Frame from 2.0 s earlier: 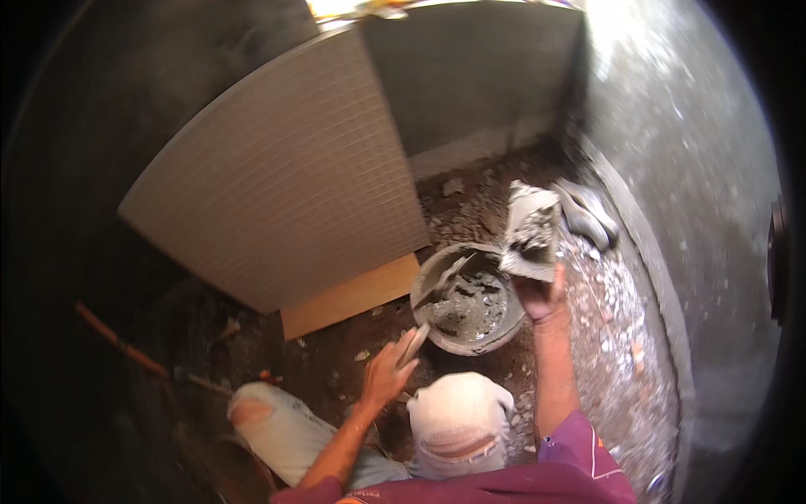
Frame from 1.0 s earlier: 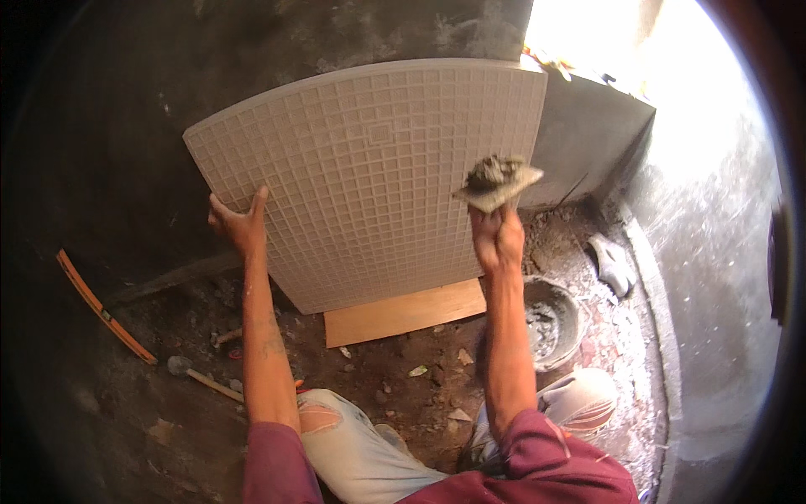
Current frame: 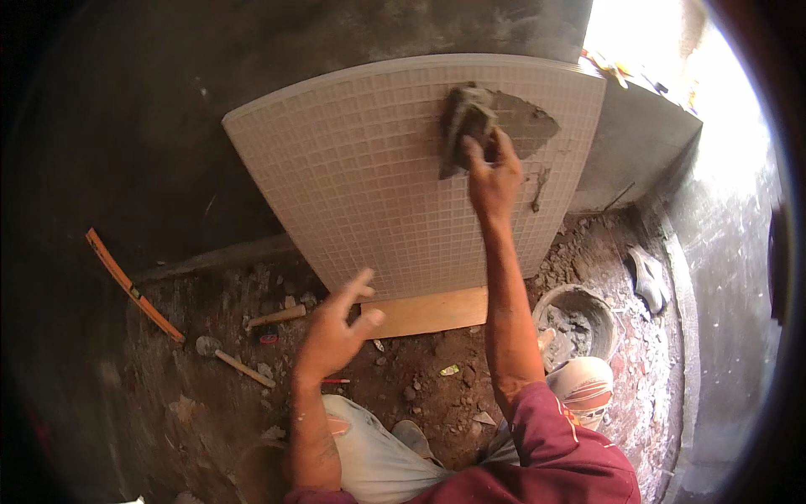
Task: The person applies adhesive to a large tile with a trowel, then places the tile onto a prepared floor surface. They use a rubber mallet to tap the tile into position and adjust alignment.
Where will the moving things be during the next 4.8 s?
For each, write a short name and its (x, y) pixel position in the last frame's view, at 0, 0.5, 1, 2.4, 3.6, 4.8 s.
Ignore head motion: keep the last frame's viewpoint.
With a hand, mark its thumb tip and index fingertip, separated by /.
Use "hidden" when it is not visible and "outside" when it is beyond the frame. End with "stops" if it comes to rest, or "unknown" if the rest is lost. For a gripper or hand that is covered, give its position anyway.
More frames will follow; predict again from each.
flat rectangular plastering trowel: (467, 129) (516, 115) (351, 107) (586, 112) (541, 137) (360, 163)
left hand: (382, 314)/(362, 274) (446, 354)/(444, 319) (446, 351)/(444, 329) (471, 338)/(470, 312) (488, 336)/(488, 310) (479, 335)/(481, 303)
right hand: (466, 140)/(484, 127) (498, 130)/(515, 126) (356, 134)/(362, 122) (584, 119)/(597, 119) (556, 146)/(559, 128) (379, 144)/(363, 134)

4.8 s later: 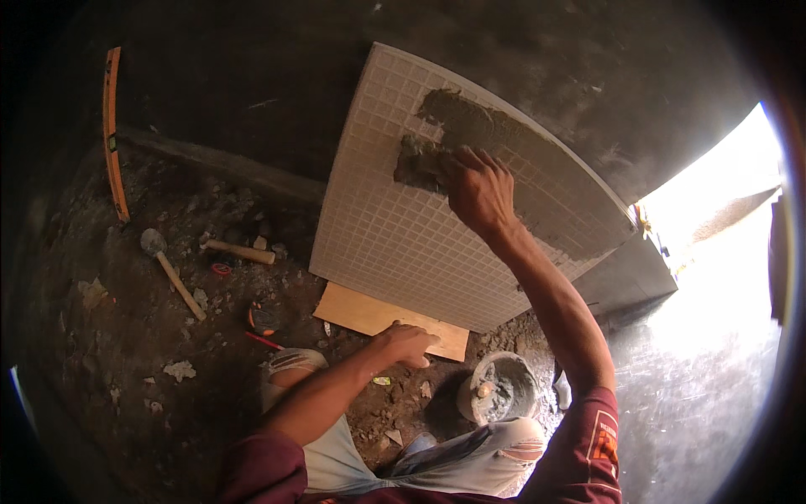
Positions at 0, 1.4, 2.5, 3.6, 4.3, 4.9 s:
flat rectangular plastering trowel: (426, 165) (443, 101) (572, 262) (555, 268) (547, 280) (433, 177)
left hand: (423, 367)/(434, 339) (416, 360)/(429, 334) (409, 378)/(420, 352) (412, 376)/(422, 354) (427, 394)/(428, 380) (398, 396)/(387, 388)
right hand: (454, 161)/(447, 144) (465, 119)/(462, 103) (563, 269)/(573, 272) (549, 272)/(558, 269) (542, 284)/(546, 281) (418, 197)/(438, 187)

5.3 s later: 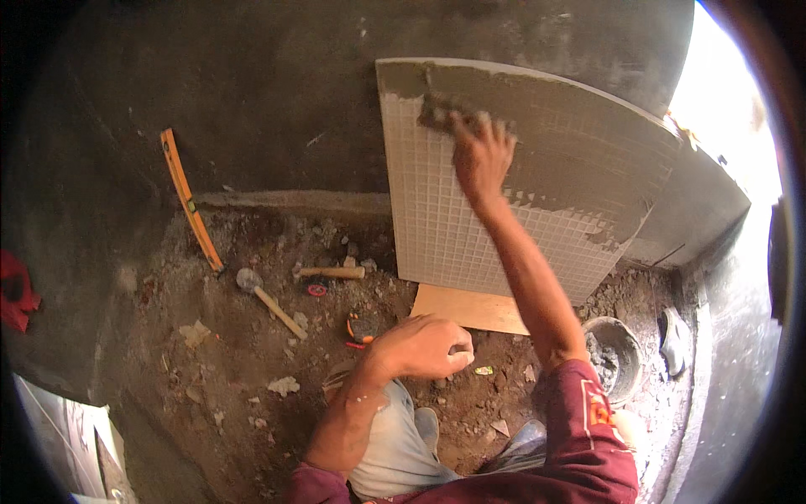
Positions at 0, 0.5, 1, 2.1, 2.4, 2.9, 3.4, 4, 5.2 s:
flat rectangular plastering trowel: (447, 116) (523, 135) (392, 113) (596, 240) (648, 437) (618, 402) (620, 387) (623, 388) (531, 283)
wooden-handled masonry trowel: (582, 359) (582, 359) (582, 359) (582, 359) (578, 359) (588, 368) (596, 377) (567, 387) (576, 359)
left hand: (466, 359)/(462, 354) (470, 353)/(469, 347) (453, 366)/(458, 358) (558, 360)/(558, 324) (581, 365)/(571, 350) (590, 374)/(582, 366) (583, 399)/(580, 377) (541, 407)/(561, 389) (384, 357)/(366, 327)
right hand: (462, 144)/(453, 121) (514, 143)/(532, 142) (380, 131)/(399, 121) (597, 269)/(608, 251) (648, 439)/(655, 434) (622, 408)/(625, 400) (626, 395)/(623, 389) (624, 401)/(621, 383) (538, 289)/(524, 272)

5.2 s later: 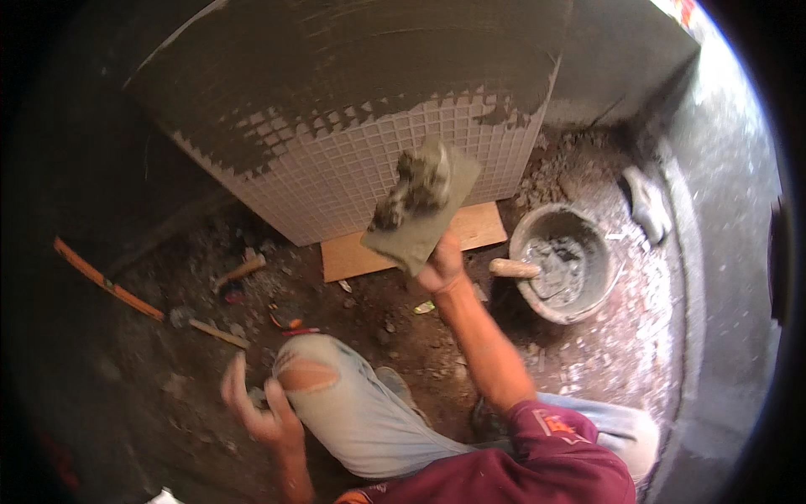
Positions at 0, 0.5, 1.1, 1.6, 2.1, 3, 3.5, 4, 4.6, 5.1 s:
flat rectangular plastering trowel: (422, 208) (433, 187) (434, 211) (441, 181) (485, 130) (395, 71) (431, 124) (500, 141) (465, 167) (481, 208)
left hand: (272, 377)/(241, 355) (294, 452)/(258, 442) (291, 468)/(259, 451) (289, 467)/(257, 451) (286, 461)/(255, 447) (292, 448)/(256, 437) (288, 442)/(259, 427) (293, 428)/(257, 419) stops
right hand: (433, 213)/(408, 198) (435, 184)/(441, 183) (433, 220)/(436, 214) (444, 185)/(443, 183) (476, 143)/(490, 141) (400, 91)/(416, 81) (439, 143)/(455, 137) (511, 146)/(510, 144) (470, 175)/(469, 168) (486, 207)/(487, 203)

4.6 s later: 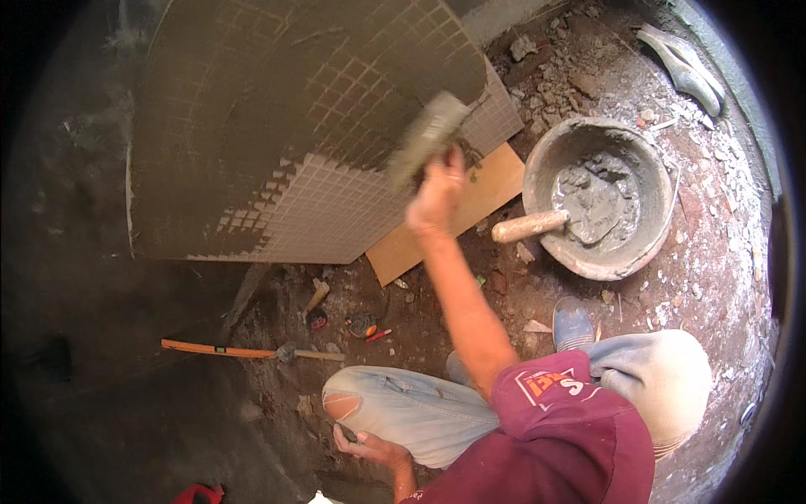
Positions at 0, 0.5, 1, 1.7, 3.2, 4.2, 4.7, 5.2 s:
flat rectangular plastering trowel: (428, 139) (500, 152) (462, 96) (504, 145) (322, 156) (308, 187) (300, 160) (209, 266)
left hand: (360, 432)/(337, 426) (357, 436)/(336, 428) (358, 437)/(336, 430) (358, 438)/(339, 430) (365, 459)/(344, 451) (410, 436)/(392, 434) (351, 455)/(337, 446) (355, 456)/(345, 449)
right hand: (435, 146)/(437, 134) (504, 149)/(505, 144) (460, 97)/(468, 93) (509, 145)/(510, 140) (330, 174)/(336, 163) (317, 202)/(326, 190) (302, 172)/(312, 149) (217, 272)/(213, 259)

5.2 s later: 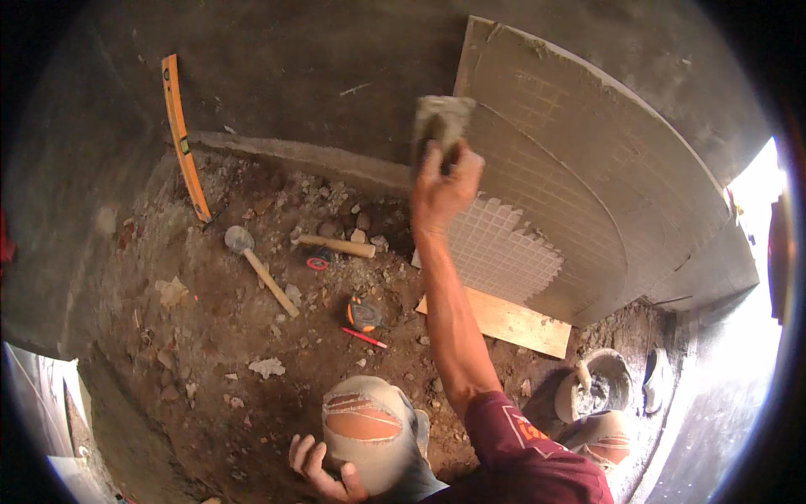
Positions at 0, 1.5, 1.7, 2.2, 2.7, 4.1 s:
flat rectangular plastering trowel: (441, 130) (445, 244) (435, 248) (471, 256) (483, 248) (499, 270)
left hand: (344, 465)/(316, 445) (356, 480)/(327, 459) (362, 483)/(330, 464) (365, 479)/(339, 460) (371, 480)/(343, 460) (364, 496)/(324, 470)
right hand: (434, 142)/(457, 137) (439, 275)/(432, 265) (431, 274)/(425, 267) (463, 275)/(458, 267) (475, 274)/(470, 267) (484, 299)/(479, 291)

